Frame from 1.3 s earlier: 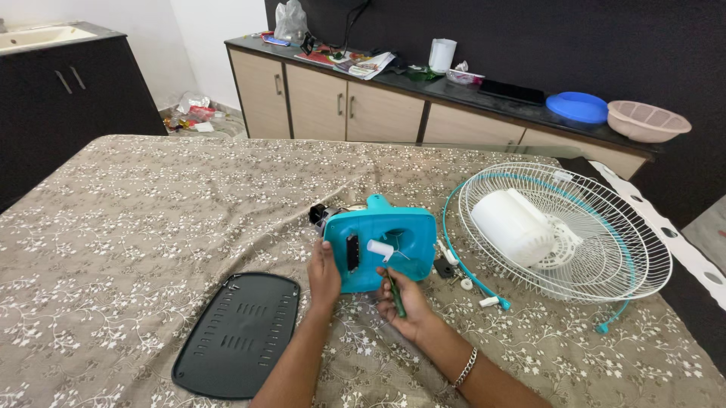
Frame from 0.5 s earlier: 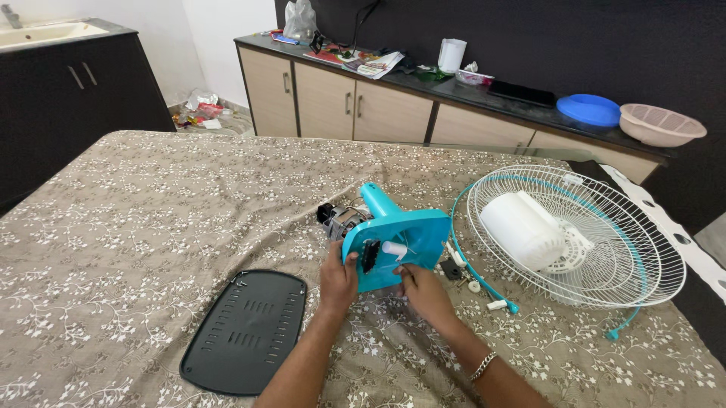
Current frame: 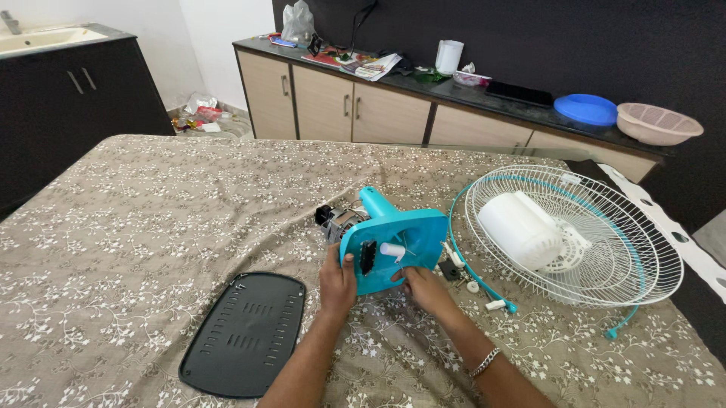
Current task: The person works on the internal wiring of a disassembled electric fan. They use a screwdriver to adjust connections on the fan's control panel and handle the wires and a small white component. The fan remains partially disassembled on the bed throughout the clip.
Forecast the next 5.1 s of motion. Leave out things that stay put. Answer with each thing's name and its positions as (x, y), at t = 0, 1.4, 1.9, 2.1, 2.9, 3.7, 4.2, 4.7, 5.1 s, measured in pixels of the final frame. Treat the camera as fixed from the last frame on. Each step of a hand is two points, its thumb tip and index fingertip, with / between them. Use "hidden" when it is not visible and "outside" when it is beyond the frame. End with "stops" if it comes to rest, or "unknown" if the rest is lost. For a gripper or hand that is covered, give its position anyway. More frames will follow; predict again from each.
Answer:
green-handled screwdriver: (406, 283) hidden (411, 272) (410, 269) (390, 297) (396, 294) stops
small white cylindrical capacitor with wires: (391, 249) (389, 251) (383, 256) (379, 257) stops
left hand: (349, 252)/(347, 246) (348, 250)/(344, 247) (342, 248)/(343, 247) (340, 247)/(341, 245) (332, 243)/(335, 240) (332, 243)/(335, 241) (331, 243)/(335, 240) (331, 243)/(335, 241) (337, 245)/(337, 243)
right hand: (405, 268)/(393, 280) (403, 273)/(410, 269) (408, 275)/(412, 264) (402, 274)/(406, 260) (390, 275)/(383, 275) (397, 271)/(383, 276) (397, 273)/(385, 277) (396, 272)/(382, 275) (391, 274)/(390, 278)

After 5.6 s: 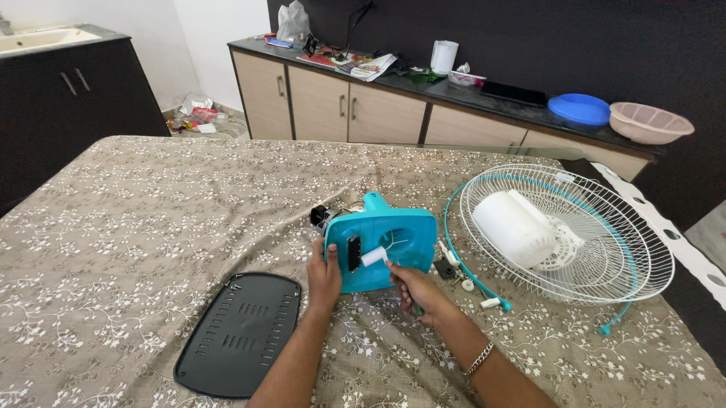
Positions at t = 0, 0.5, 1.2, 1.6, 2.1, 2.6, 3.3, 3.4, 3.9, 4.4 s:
green-handled screwdriver: (407, 294) (402, 268) (407, 270) (408, 267) (408, 268) (408, 269) (406, 269) (406, 270) (408, 270) (409, 279)
left hand: (333, 243)/(333, 242) (337, 245)/(336, 243) (344, 246)/(321, 232) (390, 271)/(393, 259) (388, 269)/(389, 260) (386, 273)/(392, 258) (385, 272)/(393, 258) (385, 272)/(392, 259) (389, 272)/(388, 262) (385, 274)/(384, 267)
right hand: (391, 262)/(394, 281) (385, 264)/(395, 275) (385, 273)/(390, 267) (397, 265)/(390, 267) (395, 266)/(390, 262) (395, 266)/(389, 263) (395, 268)/(389, 260) (394, 267)/(388, 261) (395, 266)/(386, 263) (394, 265)/(392, 265)

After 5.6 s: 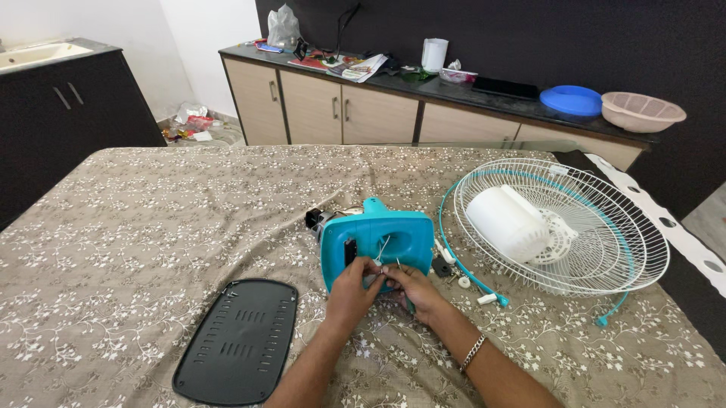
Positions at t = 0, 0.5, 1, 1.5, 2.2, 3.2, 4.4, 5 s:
green-handled screwdriver: (405, 284) (403, 283) (398, 273) (400, 272) (426, 258) hidden (381, 296) (378, 300)
small white cylindrical capacitor with wires: (373, 270) (371, 273) (368, 282) (367, 276) (397, 260) (399, 270) (379, 262) (382, 269)
left hand: (382, 276)/(372, 266) (382, 277)/(372, 266) (380, 285)/(376, 270) (292, 302)/(295, 282) (283, 271)/(275, 253) (355, 259)/(346, 253) (319, 252)/(355, 256) (329, 254)/(343, 250)
right hand: (387, 269)/(384, 272) (386, 268)/(385, 273) (385, 273)/(378, 275) (384, 273)/(380, 271) (415, 253)/(410, 251) (378, 278)/(368, 258) (378, 277)/(369, 293) (374, 285)/(354, 287)

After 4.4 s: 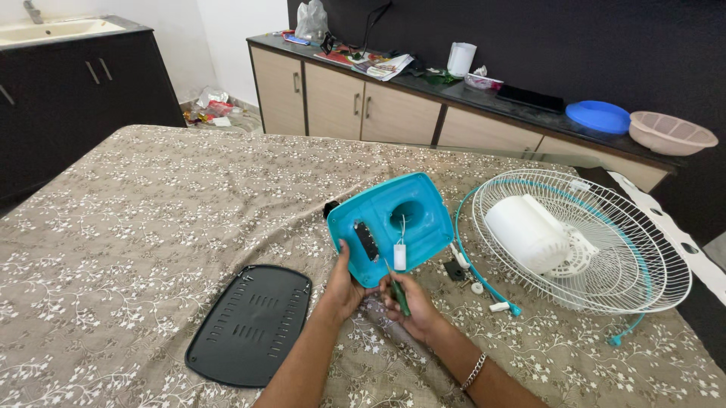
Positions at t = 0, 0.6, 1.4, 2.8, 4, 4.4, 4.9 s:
turquoise fan base with motor: (391, 229) (401, 236) (402, 236) (409, 243) stops
left hand: (339, 242)/(373, 249) (349, 244)/(361, 242) (350, 243)/(362, 243) (370, 251)/(373, 244) (361, 246)/(367, 249) stops
right hand: (395, 272)/(385, 287) (391, 280)/(370, 280) (391, 281)/(372, 284) (391, 283)/(380, 284) (388, 280)/(375, 288) (390, 279)/(374, 288) (385, 283)/(381, 285)

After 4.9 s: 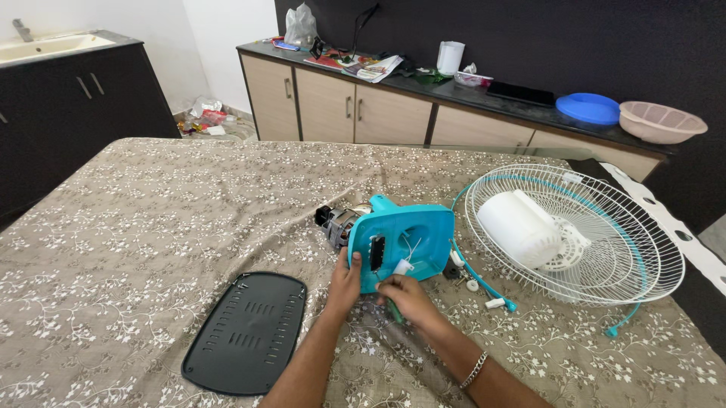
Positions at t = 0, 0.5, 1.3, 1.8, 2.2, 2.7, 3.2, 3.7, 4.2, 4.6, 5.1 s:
green-handled screwdriver: (389, 301) (392, 285) (384, 276) (386, 277) (389, 281) (386, 302) (383, 302) (389, 296) (384, 278) stops
left hand: (355, 251)/(356, 246) (356, 251)/(357, 246) (354, 251)/(358, 248) (367, 256)/(340, 236) (374, 260)/(357, 243) stops
right hand: (379, 286)/(376, 288) (378, 284)/(386, 276) (372, 276)/(378, 281) (369, 280)/(377, 275) (392, 264)/(385, 276) (381, 280)/(368, 284) (382, 281)/(369, 285) (371, 287)/(377, 283) (372, 279)/(382, 286) (371, 279)/(379, 278) (370, 280)/(376, 273)

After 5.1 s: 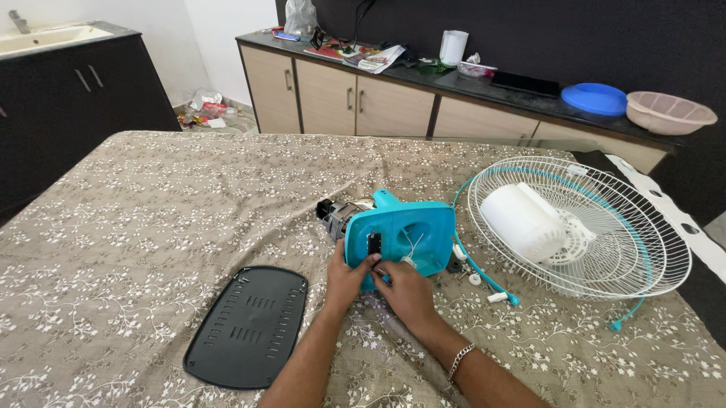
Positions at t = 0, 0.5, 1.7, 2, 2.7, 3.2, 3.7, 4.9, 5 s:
green-handled screwdriver: (383, 275) (384, 276) (383, 278) (383, 279) (383, 276) (383, 277) (389, 271) (398, 265) (397, 266)
left hand: (378, 256)/(362, 243) (377, 256)/(361, 243) (377, 257)/(362, 244) (378, 256)/(362, 244) (377, 256)/(362, 246) (378, 256)/(363, 246) (376, 255)/(345, 233) (378, 257)/(362, 248) (379, 256)/(363, 250)
right hand: (372, 276)/(378, 269) (373, 277)/(379, 269) (375, 282)/(375, 273) (376, 284)/(374, 274) (372, 278)/(381, 268) (374, 282)/(378, 271) (375, 270)/(384, 266) (388, 261)/(387, 260) (388, 261)/(388, 261)

